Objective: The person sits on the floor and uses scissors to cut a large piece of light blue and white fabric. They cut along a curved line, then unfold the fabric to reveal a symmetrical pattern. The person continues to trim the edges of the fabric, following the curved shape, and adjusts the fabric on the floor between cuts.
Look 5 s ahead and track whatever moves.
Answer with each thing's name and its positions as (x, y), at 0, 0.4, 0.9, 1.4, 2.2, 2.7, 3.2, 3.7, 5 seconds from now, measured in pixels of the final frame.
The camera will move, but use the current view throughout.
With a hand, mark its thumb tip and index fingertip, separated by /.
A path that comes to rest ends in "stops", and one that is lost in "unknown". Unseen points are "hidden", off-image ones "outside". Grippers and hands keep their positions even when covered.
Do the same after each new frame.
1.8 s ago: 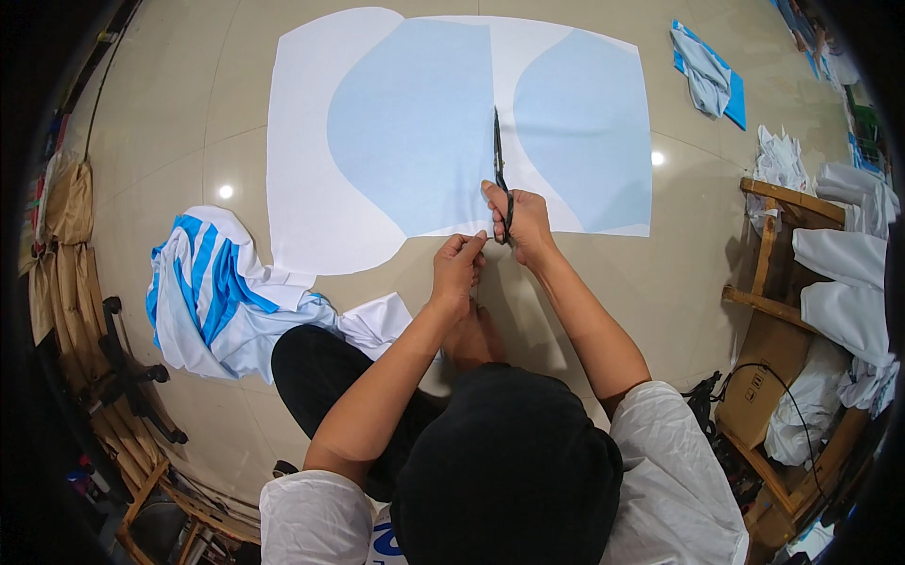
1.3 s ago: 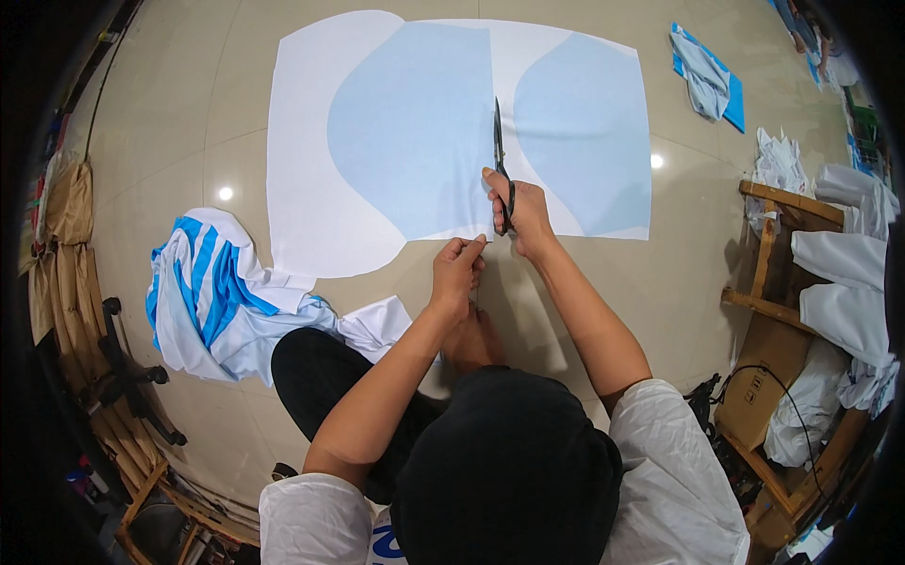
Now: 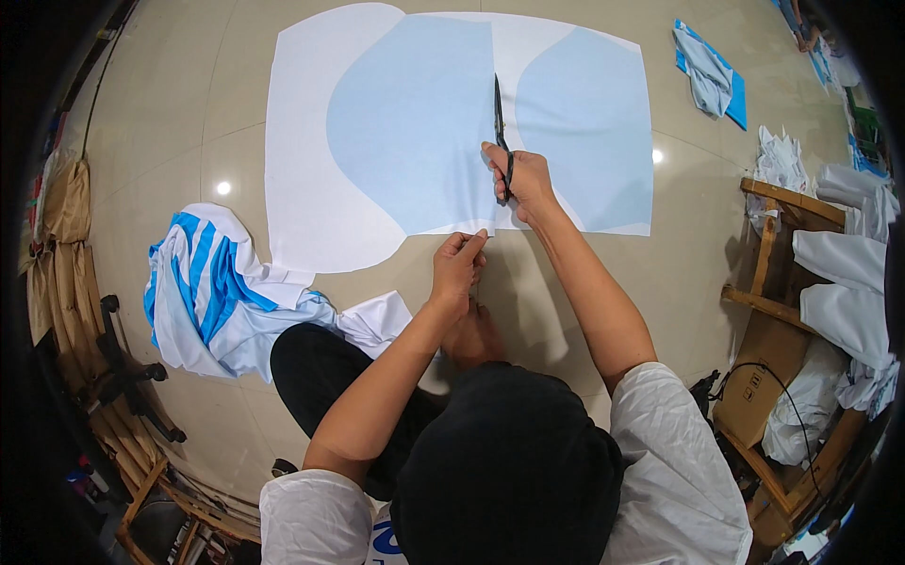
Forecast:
black scissors: (502, 140) (502, 124) (501, 124) (500, 104) (499, 92) (500, 82) (498, 76) (497, 70) (509, 38)
right hand: (483, 144)/(494, 166) (485, 127)/(496, 152) (484, 129)/(496, 151) (484, 107)/(496, 130) (482, 97)/(495, 116) (483, 86)/(495, 104) (484, 80)/(496, 97) (480, 72)/(493, 90) (497, 41)/(506, 59)

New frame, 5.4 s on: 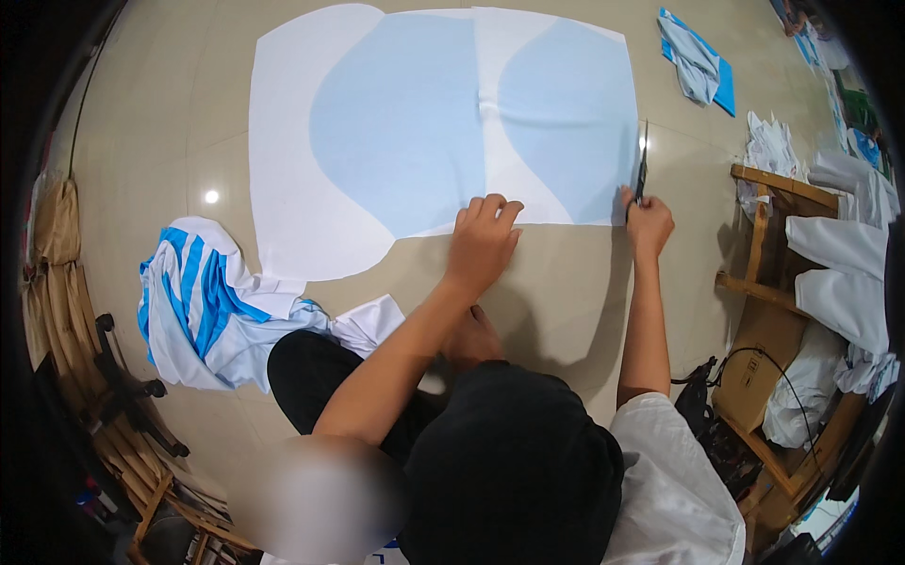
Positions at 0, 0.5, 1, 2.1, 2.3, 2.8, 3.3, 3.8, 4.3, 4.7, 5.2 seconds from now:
black scissors: (641, 181) (644, 249) (628, 259) (635, 235) stops
larger blue and white fabric piece with pointed tip: (365, 136) (365, 136) (352, 117) (328, 115) (317, 115) (424, 115) (424, 129) (414, 47) stops
smaller light blue and white fabric piece: (560, 124) (560, 170) (457, 188) (577, 238) (642, 265) (700, 224) (709, 199) (593, 133) (509, 112) (514, 129) (444, 71)
left hand: (517, 228)/(519, 214) (513, 285)/(521, 280) (286, 221)/(292, 212) (261, 180)/(233, 163) (312, 135)/(290, 104) (498, 176)/(506, 133) (369, 242)/(362, 207) (387, 209)/(395, 215) (319, 171)/(339, 164) (353, 188)/(367, 173) (237, 189)/(250, 173)
right hand: (624, 189)/(638, 212) (628, 265)/(642, 279) (615, 288)/(628, 289) (716, 285)/(702, 269) (748, 303)/(734, 272) (794, 314)/(795, 276) (812, 268)/(813, 228) (762, 159)/(689, 48) (723, 133)/(688, 83) (670, 110)/(627, 77) (651, 61)/(614, 41)

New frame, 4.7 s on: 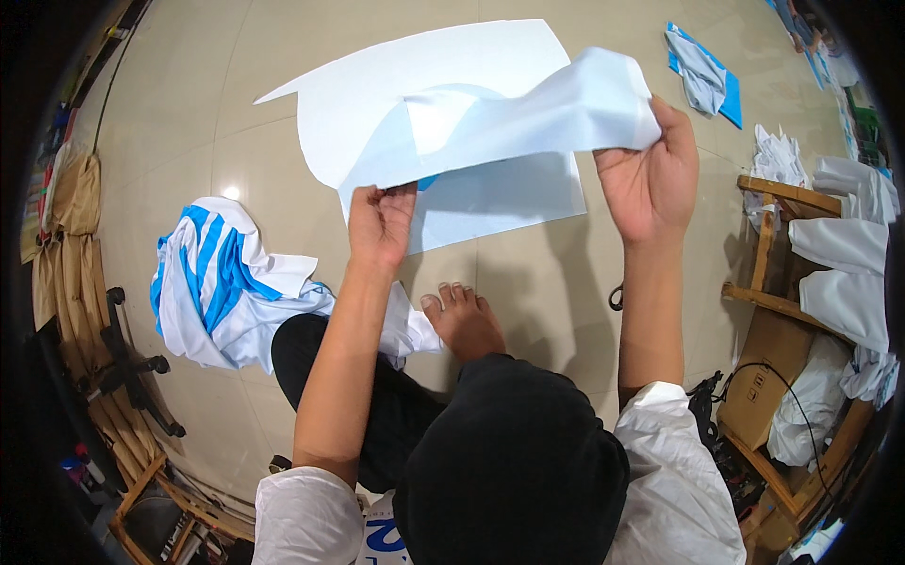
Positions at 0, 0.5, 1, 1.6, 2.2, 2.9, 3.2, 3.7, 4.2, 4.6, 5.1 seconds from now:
smaller light blue and white fabric piece: (523, 124) (460, 67) (455, 151) (456, 161) stops
left hand: (373, 177)/(387, 165) (267, 160)/(279, 148) (372, 221)/(365, 226) (370, 230)/(360, 228) (362, 241)/(362, 247) (364, 255)/(357, 258) (365, 257)/(356, 259) (365, 257)/(354, 261) (363, 252)/(350, 258) (367, 256)/(354, 259) (368, 250)/(356, 252)
right hand: (662, 103)/(622, 73) (649, 63)/(616, 46) (570, 168)/(577, 170) (575, 189)/(590, 181) (578, 193)/(594, 186) stops

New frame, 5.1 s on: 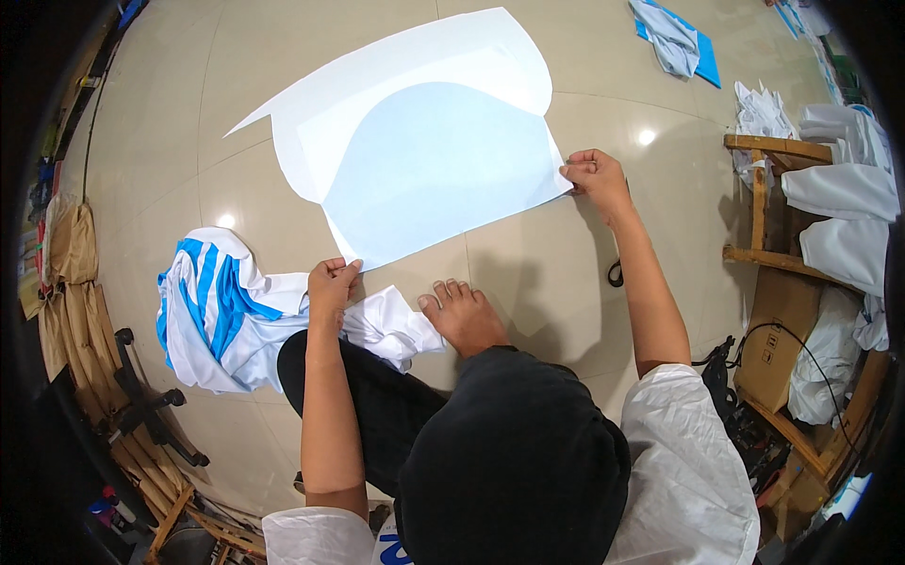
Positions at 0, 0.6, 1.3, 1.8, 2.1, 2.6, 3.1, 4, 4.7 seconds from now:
left hand: (359, 260)/(348, 264) (354, 262)/(348, 268) (348, 257)/(348, 269) (350, 259)/(352, 272) (348, 261)/(340, 268) (311, 150)/(290, 154) (312, 146)/(303, 158) (307, 147)/(299, 157) (308, 153)/(296, 152)
right hand: (564, 170)/(571, 162) (561, 184)/(574, 173) (555, 184)/(563, 180) (558, 189)/(566, 185) (566, 187)/(574, 184) (512, 74)/(527, 66) (506, 66)/(517, 65) (506, 65)/(517, 64) (508, 64)/(520, 56)

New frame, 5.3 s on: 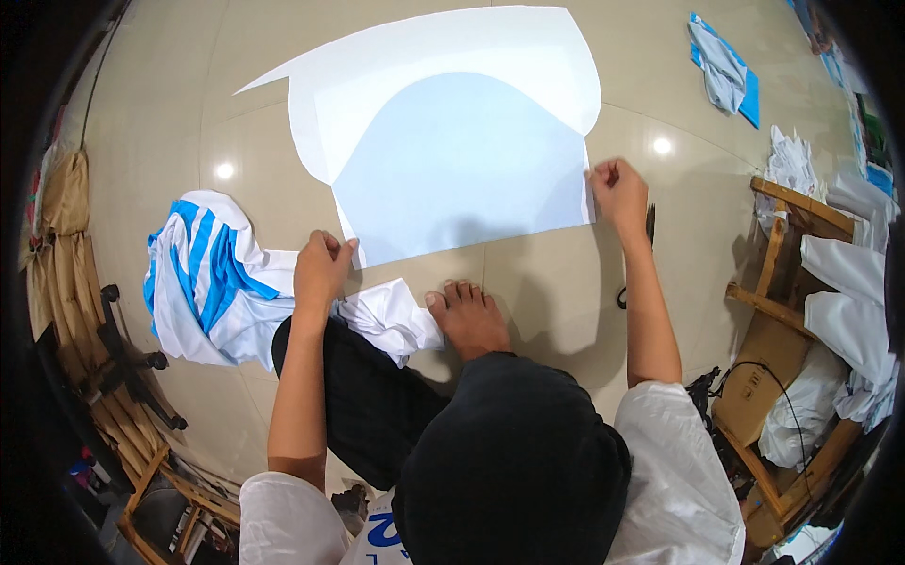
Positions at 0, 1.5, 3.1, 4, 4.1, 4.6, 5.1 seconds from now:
left hand: (352, 243)/(333, 249) (363, 258)/(353, 262) (355, 254)/(352, 263) (350, 254)/(348, 264) (349, 254)/(346, 263) (346, 254)/(342, 264) (374, 243)/(363, 222)
right hand: (590, 175)/(601, 174) (587, 208)/(595, 212) (593, 212)/(595, 214) (591, 216)/(593, 217) (591, 218)/(593, 219) (585, 227)/(588, 227) (585, 230)/(591, 231)

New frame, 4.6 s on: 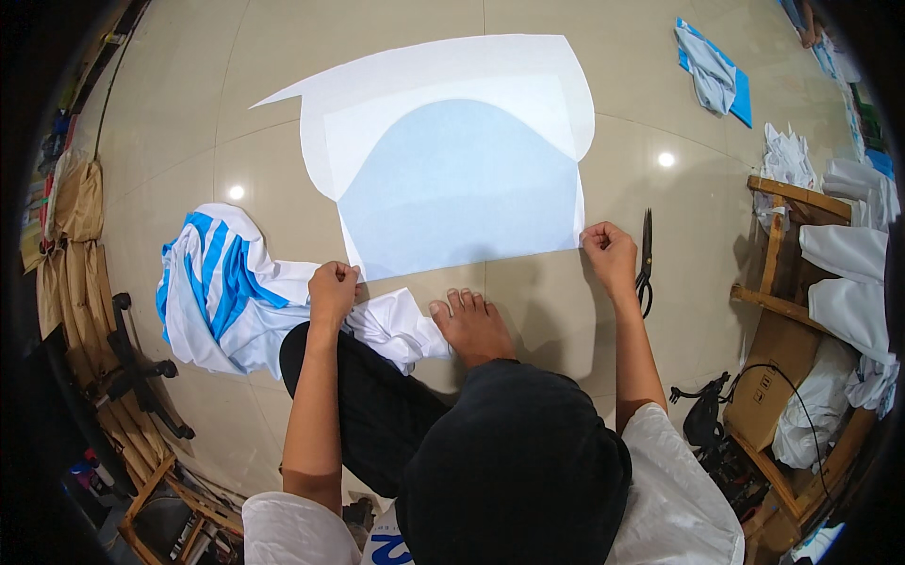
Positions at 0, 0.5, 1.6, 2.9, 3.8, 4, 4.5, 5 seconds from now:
left hand: (355, 266)/(350, 276) (381, 255)/(370, 234) unknown
right hand: (585, 236)/(588, 236) (585, 240)/(591, 240) (584, 237)/(589, 237) (587, 239)/(591, 241) (584, 226)/(595, 218) (579, 218)/(591, 208) (517, 213)/(535, 172) (515, 187)/(541, 149)

